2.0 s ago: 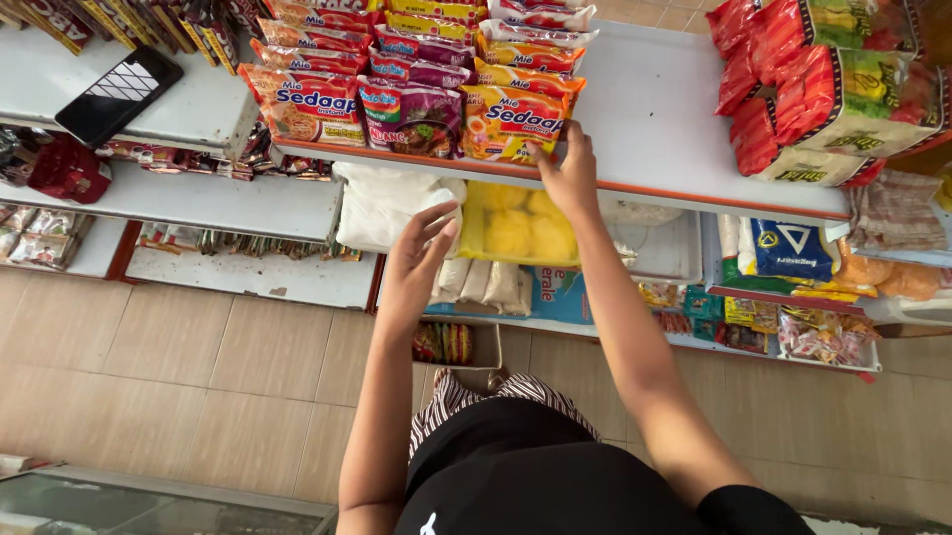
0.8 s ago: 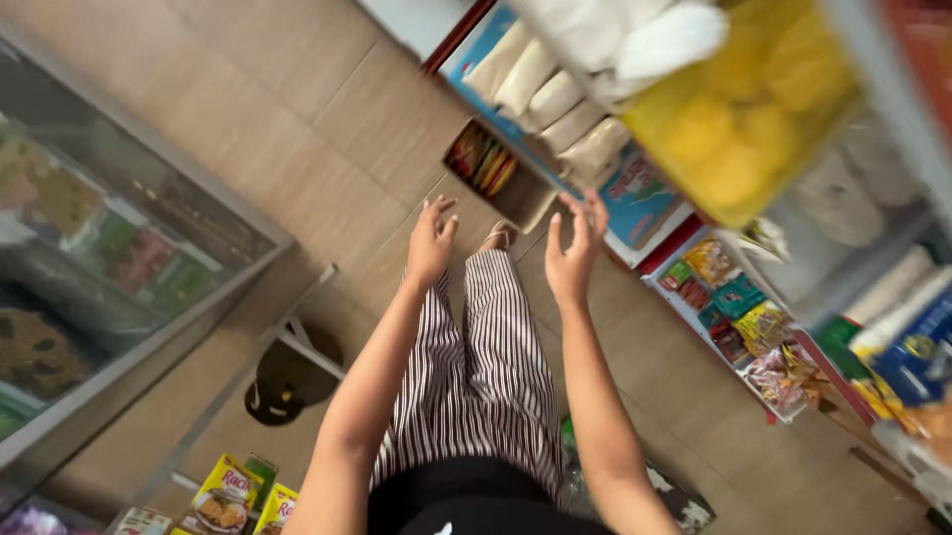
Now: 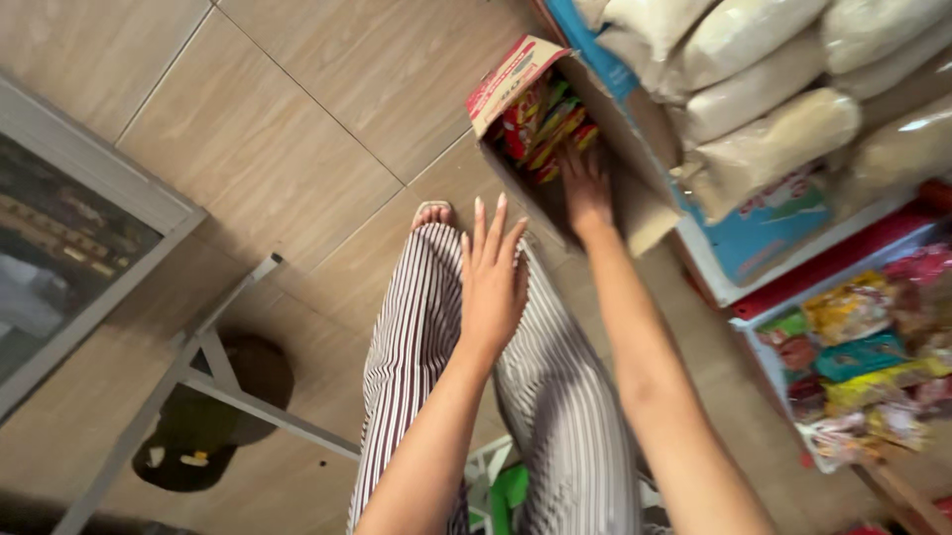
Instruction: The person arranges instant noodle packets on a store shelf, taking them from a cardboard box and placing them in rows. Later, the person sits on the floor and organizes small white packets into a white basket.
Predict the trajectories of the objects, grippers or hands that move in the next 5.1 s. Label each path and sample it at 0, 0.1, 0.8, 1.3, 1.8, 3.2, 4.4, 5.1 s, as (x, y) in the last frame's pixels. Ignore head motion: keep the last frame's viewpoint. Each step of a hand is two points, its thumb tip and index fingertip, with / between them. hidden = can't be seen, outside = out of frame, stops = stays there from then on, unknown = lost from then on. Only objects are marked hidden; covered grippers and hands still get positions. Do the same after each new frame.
yellow and red Sarimi noodle packet: hidden hidden hidden hidden (531, 225) (473, 182) (435, 209) (449, 204)
yellow and red Sarimi noodle packet: hidden hidden (566, 260) (500, 225) (470, 215) (438, 177) (410, 187) (426, 182)
yellow and red Sarimi noodle packet: hidden hidden (567, 227) (474, 202) (451, 201) (418, 176) (381, 173) (396, 164)
left hand: (520, 260)/(524, 219) (519, 241)/(520, 208) (550, 286)/(541, 212) (503, 255)/(449, 230) (487, 242)/(442, 215) (469, 218)/(404, 194) (443, 239)/(353, 189) (453, 235)/(372, 178)
right hand: (578, 192)/(561, 147) (572, 175)/(553, 141) (573, 283)/(592, 222) (505, 140)/(537, 84) (512, 280)/(543, 246) (539, 75)/(517, 92) (515, 127)/(516, 100) (531, 131)/(513, 106)

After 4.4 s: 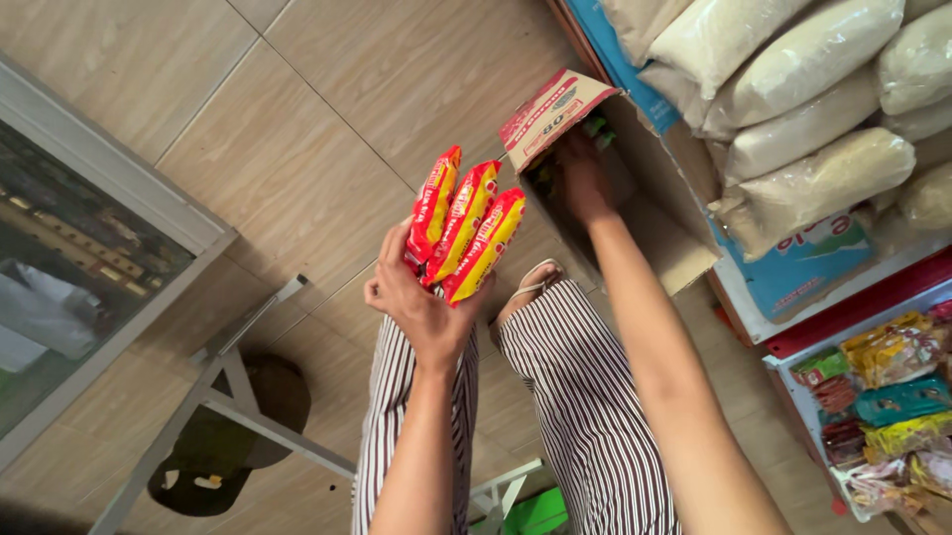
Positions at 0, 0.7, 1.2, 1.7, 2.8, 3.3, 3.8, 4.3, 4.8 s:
yellow and red Sarimi noodle packet: (486, 245) (506, 239) (517, 239) (578, 430) hidden hidden hidden hidden hidden
yellow and red Sarimi noodle packet: (461, 223) (478, 218) (483, 214) (511, 356) hidden hidden hidden hidden hidden
yellow and red Sarimi noodle packet: (433, 208) (448, 200) (455, 200) (482, 340) hidden hidden hidden hidden hidden
left hand: (491, 275)/(406, 225) (502, 270)/(426, 214) (508, 263)/(433, 210) (548, 407)/(449, 354) unknown
right hand: (554, 155)/(555, 129) (567, 159)/(550, 134) (558, 168)/(547, 141) (675, 366)/(717, 321) unknown

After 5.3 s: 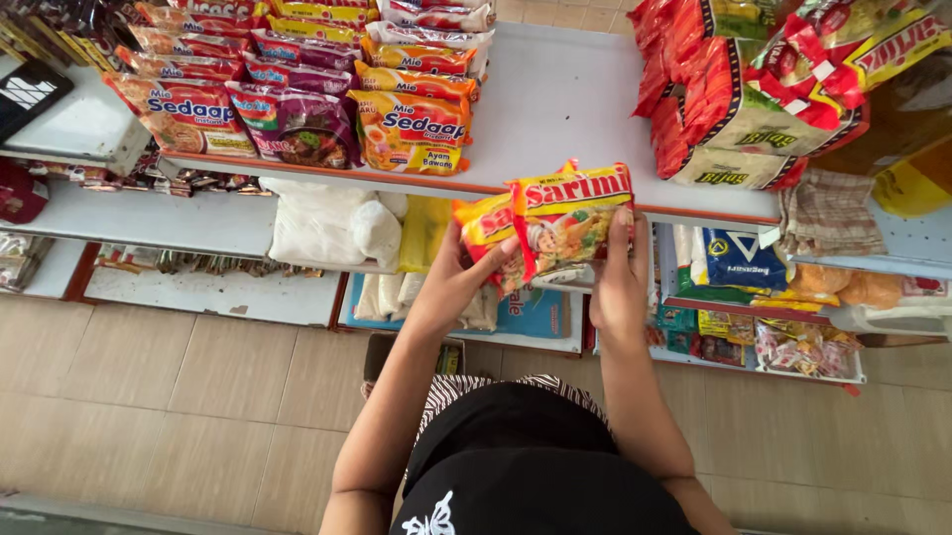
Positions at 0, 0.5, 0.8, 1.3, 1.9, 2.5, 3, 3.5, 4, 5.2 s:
yellow and red Sarimi noodle packet: (573, 217) (551, 260) (559, 159) (541, 82) outside outside stops
yellow and red Sarimi noodle packet: (494, 226) (466, 237) (420, 219) (399, 206) (370, 213) (466, 193) (546, 217) (587, 137) (543, 58) (531, 40)
yellow and red Sarimi noodle packet: (472, 199) (460, 204) (384, 194) (359, 176) (400, 160) (441, 144) (499, 184) (468, 227) (442, 216) (448, 203)
left hand: (506, 244)/(491, 214) (463, 250)/(443, 220) (395, 236)/(371, 212) (370, 221)/(350, 193) (340, 227)/(313, 195) (438, 200)/(420, 171) (510, 234)/(467, 168) (445, 234)/(428, 207) (414, 227)/(399, 202) (422, 214)/(406, 187)
right hand: (626, 220)/(612, 203) (570, 276)/(580, 215) (564, 189)/(595, 143) (570, 109)/(555, 50) (555, 10)/outside (544, 90)/(568, 31) (572, 232)/(587, 168) (588, 154)/(634, 112) (561, 74)/(568, 30) (538, 61)/(541, 6)

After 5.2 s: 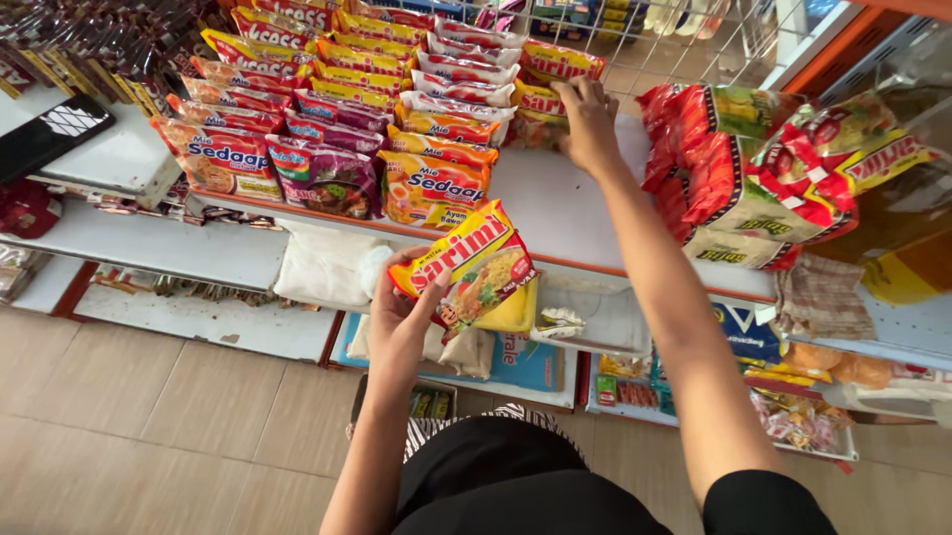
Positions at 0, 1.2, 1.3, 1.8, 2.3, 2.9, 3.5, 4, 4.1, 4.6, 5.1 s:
yellow and red Sarimi noodle packet: (546, 116) (560, 77) stops
yellow and red Sarimi noodle packet: (467, 272) (515, 264) (538, 250) (568, 158) (552, 106) stops
yellow and red Sarimi noodle packet: (855, 149) (855, 149) (855, 149) (855, 149) (855, 149) (855, 149) (855, 149) (854, 153) (851, 154) (688, 205) (574, 229)
yellow and red Sarimi noodle packet: (796, 171) (796, 171) (796, 171) (796, 171) (796, 171) (796, 171) (796, 171) (801, 161) (800, 165) (630, 196) (520, 217)
left hand: (440, 277)/(426, 250) (497, 273)/(475, 223) (522, 258)/(506, 213) (545, 205)/(556, 167) (533, 206)/(551, 167) (535, 211)/(549, 184) (538, 205)/(555, 180) (684, 254)/(701, 215) (678, 261)/(697, 225) (621, 271)/(616, 221) (540, 268)/(521, 236)
right hand: (552, 135)/(557, 89) (538, 285)/(517, 214) (548, 282)/(532, 206) (575, 181)/(573, 126) (558, 114)/(553, 74) (559, 121)/(558, 69) (707, 228)/(759, 192) (774, 184)/(837, 146) (777, 185)/(835, 152) (630, 271)/(670, 254) (586, 265)/(629, 225)

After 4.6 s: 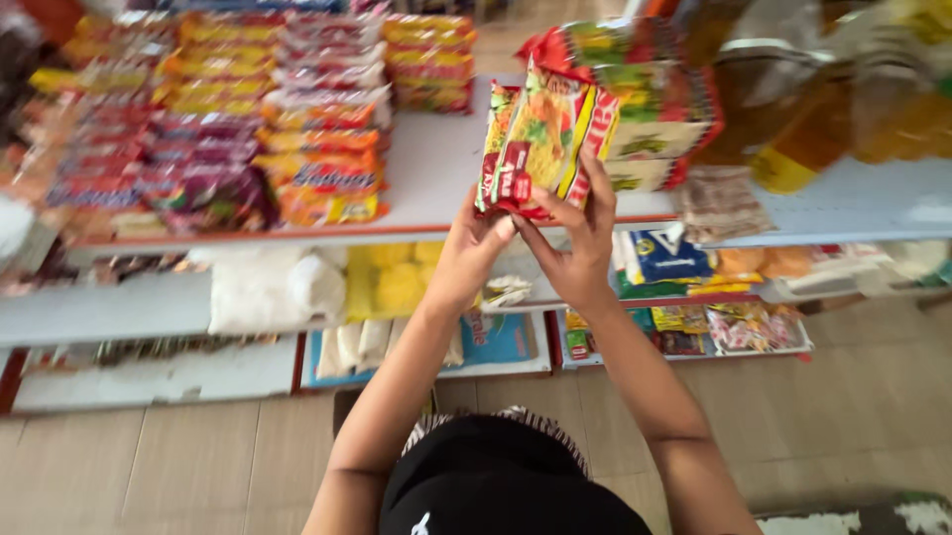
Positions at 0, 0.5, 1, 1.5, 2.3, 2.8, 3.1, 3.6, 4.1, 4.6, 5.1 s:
yellow and red Sarimi noodle packet: (556, 141) (456, 190) (457, 191) (458, 184) (428, 94) (417, 93) stops
yellow and red Sarimi noodle packet: (503, 146) (405, 190) (384, 218) (330, 196) (298, 187) (299, 202) (351, 204) (463, 176) (427, 122) (421, 110) (418, 113)
left hand: (512, 220)/(501, 173) (432, 235)/(411, 210) (382, 246)/(379, 234) (322, 233)/(314, 226) (283, 221)/(281, 217) (283, 236)/(282, 227) (341, 240)/(338, 227) (394, 208)/(369, 170) (417, 188)/(414, 152) stops
right hand: (521, 217)/(543, 191) (476, 221)/(506, 173) (479, 207)/(491, 172) (469, 203)/(452, 157) (449, 111)/(419, 64) (430, 113)/(418, 60) (406, 214)/(412, 159) (481, 199)/(475, 146) (453, 152)/(420, 103) (423, 131)/(411, 78) (436, 122)/(404, 85)

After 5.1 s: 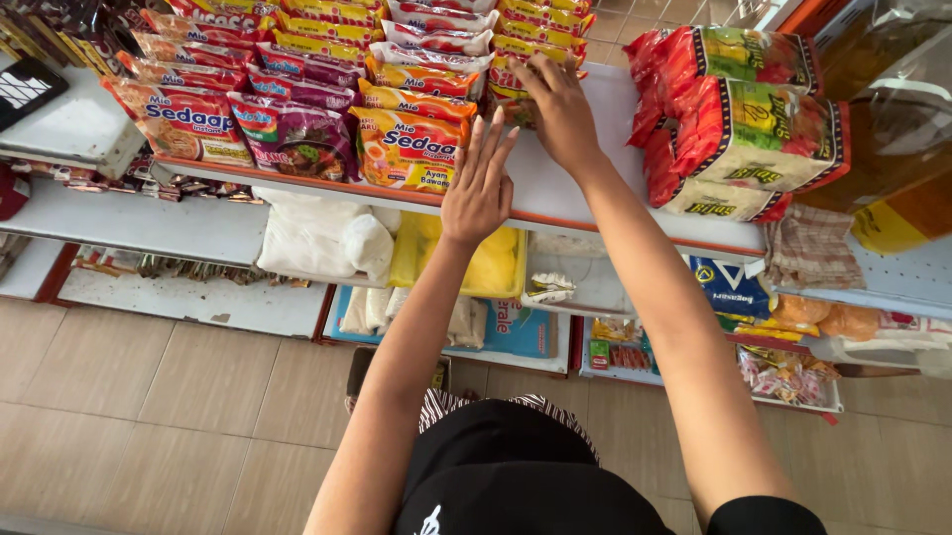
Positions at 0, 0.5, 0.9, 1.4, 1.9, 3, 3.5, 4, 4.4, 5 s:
pair of green and yellow noodle packets: (418, 376) (418, 376) (418, 376) (418, 376) (418, 376) (425, 383) (407, 388) (371, 410) (351, 418) (304, 402)
left hand: (497, 171)/(509, 129) (494, 170)/(506, 126) (487, 253)/(473, 217) (369, 449)/(336, 422) (397, 447)/(366, 428) (381, 402)/(353, 385) (395, 426)/(374, 403) (372, 468)/(347, 420) (327, 497)/(305, 439) (299, 500)/(226, 417)
right hand: (533, 102)/(513, 57) (526, 137)/(553, 65) (500, 236)/(566, 180) (396, 397)/(418, 345) (423, 410)/(425, 377) (416, 380)/(457, 374) (408, 387)/(422, 370) (388, 407)/(401, 375) (399, 397)/(405, 362) (345, 430)/(372, 360)

